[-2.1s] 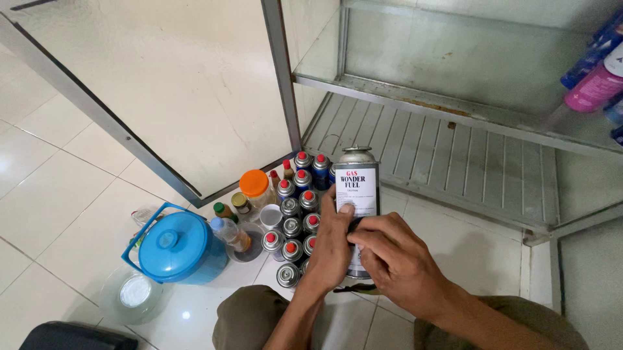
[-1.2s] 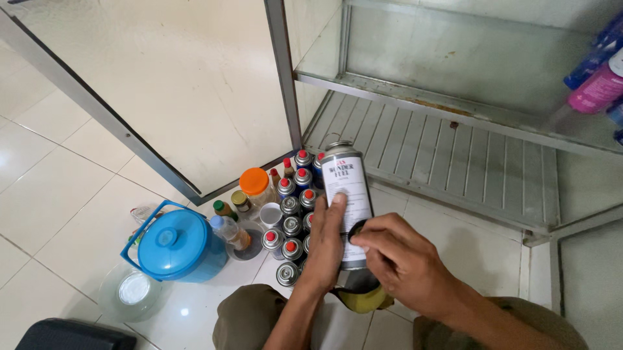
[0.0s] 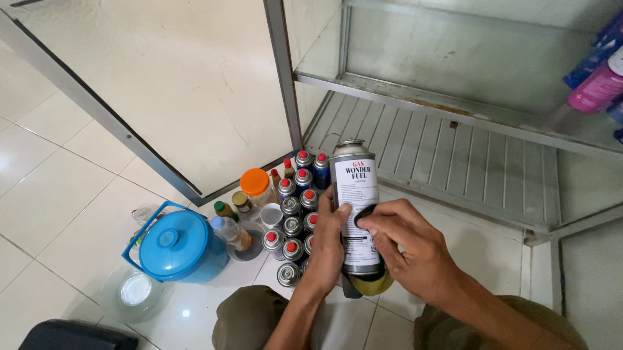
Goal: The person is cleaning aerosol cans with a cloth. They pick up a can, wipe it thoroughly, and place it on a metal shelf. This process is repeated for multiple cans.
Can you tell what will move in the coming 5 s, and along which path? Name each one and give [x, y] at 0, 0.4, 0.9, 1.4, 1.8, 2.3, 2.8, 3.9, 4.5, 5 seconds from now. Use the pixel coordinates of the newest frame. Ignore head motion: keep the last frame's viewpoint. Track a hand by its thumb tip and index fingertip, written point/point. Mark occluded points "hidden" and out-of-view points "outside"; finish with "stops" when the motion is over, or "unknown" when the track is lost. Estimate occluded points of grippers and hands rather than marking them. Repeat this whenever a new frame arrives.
black and grey Wonder Fuel gas can: [357, 212] [367, 216] [374, 222] [375, 226] [378, 226] [378, 227] [379, 228] [369, 218] [369, 216] [355, 207]
yellow and black cloth: [370, 282] [379, 283] [394, 273] [399, 256] [400, 266] [402, 262] [402, 264] [383, 281] [376, 288] [369, 290]
left hand: [342, 206]/[343, 183] [351, 213]/[350, 186] [358, 218]/[356, 192] [366, 222]/[358, 192] [369, 227]/[360, 187] [369, 231]/[361, 186] [371, 236]/[364, 185] [349, 223]/[349, 176] [350, 218]/[353, 189] [339, 209]/[341, 183]
right hand: [373, 232]/[362, 220] [377, 227]/[369, 216] [394, 206]/[386, 193] [394, 204]/[386, 193] [404, 198]/[397, 184] [405, 196]/[396, 185] [406, 196]/[399, 185] [378, 238]/[366, 225] [385, 221]/[375, 208] [370, 253]/[356, 243]

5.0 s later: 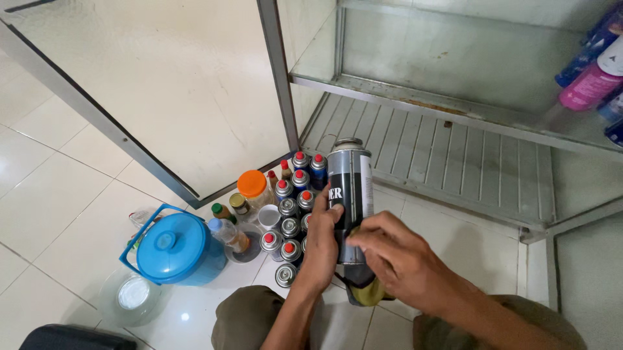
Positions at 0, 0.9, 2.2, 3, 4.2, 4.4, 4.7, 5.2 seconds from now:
black and grey Wonder Fuel gas can: [350, 204] [413, 214] [539, 206] [620, 119] [610, 74] [612, 73] [612, 70] [610, 67]
yellow and black cloth: [365, 286] [426, 278] [531, 278] [575, 198] [573, 149] stops
left hand: [334, 206]/[336, 181] [412, 217]/[397, 184] [549, 231]/[516, 179] [611, 147]/[605, 97] [608, 101]/[601, 53] [607, 99]/[599, 53] [605, 98]/[596, 52] [601, 96]/[592, 51]
right hand: [365, 249]/[352, 240] [442, 210]/[436, 202] [570, 212]/[569, 202] outside [622, 99]/outside [622, 99]/outside [620, 96]/outside [620, 93]/outside

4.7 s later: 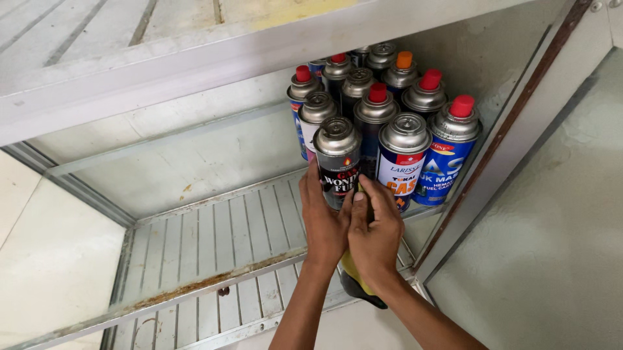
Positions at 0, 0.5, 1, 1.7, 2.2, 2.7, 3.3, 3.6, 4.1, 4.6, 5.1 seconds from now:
black and grey Wonder Fuel gas can: [338, 165] [335, 162] [332, 164] [331, 161] [332, 157] [333, 156] [342, 177] stops
yellow and black cloth: [355, 280] [354, 278] [353, 277] [356, 283] [352, 280] [343, 274] [341, 331] outside outside outside outside
left hand: [352, 192]/[312, 156] [349, 189]/[309, 155] [348, 192]/[306, 154] [346, 194]/[300, 146] [351, 191]/[299, 142] [347, 191]/[294, 147] [314, 290]/[262, 245] outside outside outside outside
right hand: [358, 195]/[361, 177] [356, 191]/[358, 174] [354, 194]/[354, 175] [350, 193]/[353, 173] [349, 193]/[355, 173] [352, 205]/[356, 184] [346, 275]/[345, 261] outside outside outside outside

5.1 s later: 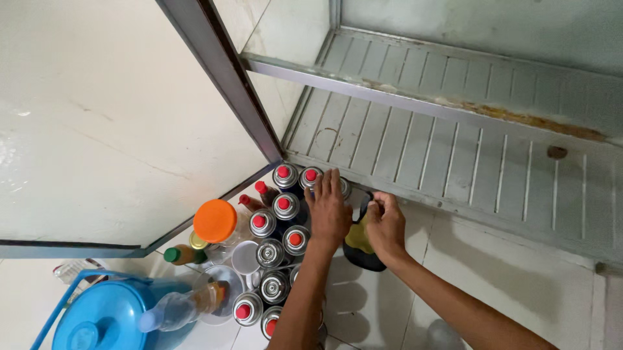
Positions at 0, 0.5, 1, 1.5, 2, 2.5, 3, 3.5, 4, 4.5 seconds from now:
yellow and black cloth: [360, 242] [360, 244] [364, 252] outside outside outside outside outside outside outside
blue gas can without cap: [344, 191] [353, 196] [359, 202] [389, 267] outside outside outside outside outside outside
left hand: [345, 207]/[333, 171] [349, 198]/[341, 174] [358, 215]/[353, 179] [415, 314]/[393, 246] outside outside outside outside outside outside
right hand: [371, 202]/[374, 195] [365, 199]/[369, 192] [374, 208]/[376, 199] [429, 287]/[428, 265] outside outside outside outside outside outside

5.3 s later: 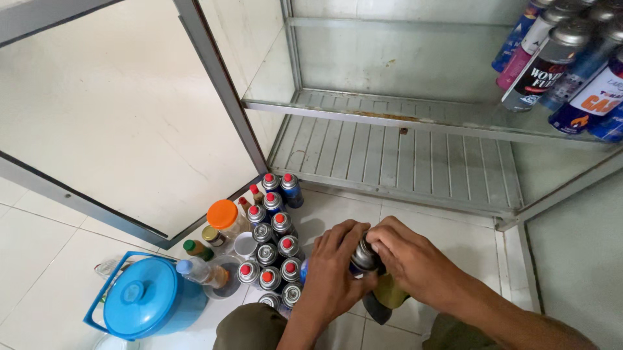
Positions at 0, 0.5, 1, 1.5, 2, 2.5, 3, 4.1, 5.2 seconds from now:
yellow and black cloth: [385, 295] [385, 292] [380, 286] [381, 284] [376, 283] [379, 290] [389, 279] [390, 285] [395, 281]
blue gas can without cap: [346, 262] [353, 259] [346, 254] [335, 251] [336, 248] [347, 249] [356, 257] [356, 262] [357, 262]
left hand: [371, 276]/[364, 226] [373, 270]/[364, 221] [374, 267]/[361, 217] [369, 265]/[348, 217] [365, 260]/[344, 217] [370, 263]/[345, 219] [375, 271]/[352, 226] [381, 288]/[356, 231] [382, 280]/[355, 233]
right hand: [374, 249]/[370, 245] [375, 246]/[368, 241] [371, 237]/[368, 227] [373, 234]/[372, 229] [368, 247]/[364, 236] [376, 243]/[372, 237] [374, 230]/[370, 225] [371, 257]/[366, 257] [373, 234]/[368, 234]

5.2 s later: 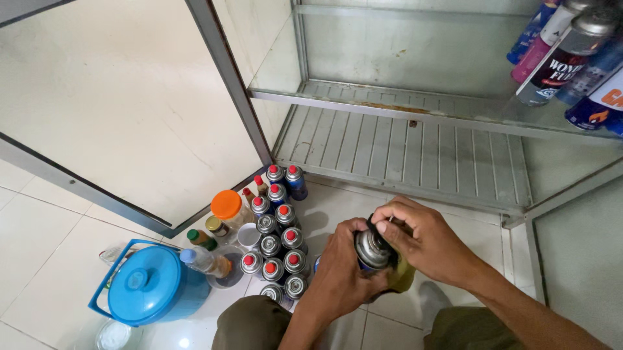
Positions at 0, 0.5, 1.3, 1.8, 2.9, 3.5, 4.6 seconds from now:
yellow and black cloth: [400, 275] [387, 279] [393, 275] [392, 273] [390, 277] [392, 272] [396, 271]
blue gas can without cap: [362, 255] [340, 249] [366, 248] [359, 260] [359, 265] [361, 262] [365, 263]
left hand: [386, 274]/[361, 226] [377, 262]/[358, 223] [380, 258]/[355, 214] [376, 244]/[356, 209] [381, 251]/[348, 212] [378, 246]/[354, 206] [376, 245]/[358, 208]
right hand: [380, 227]/[374, 226] [385, 220]/[385, 218] [387, 221]/[385, 219] [386, 227]/[384, 220] [379, 230]/[377, 221] [382, 226]/[379, 218] [381, 230]/[376, 222]

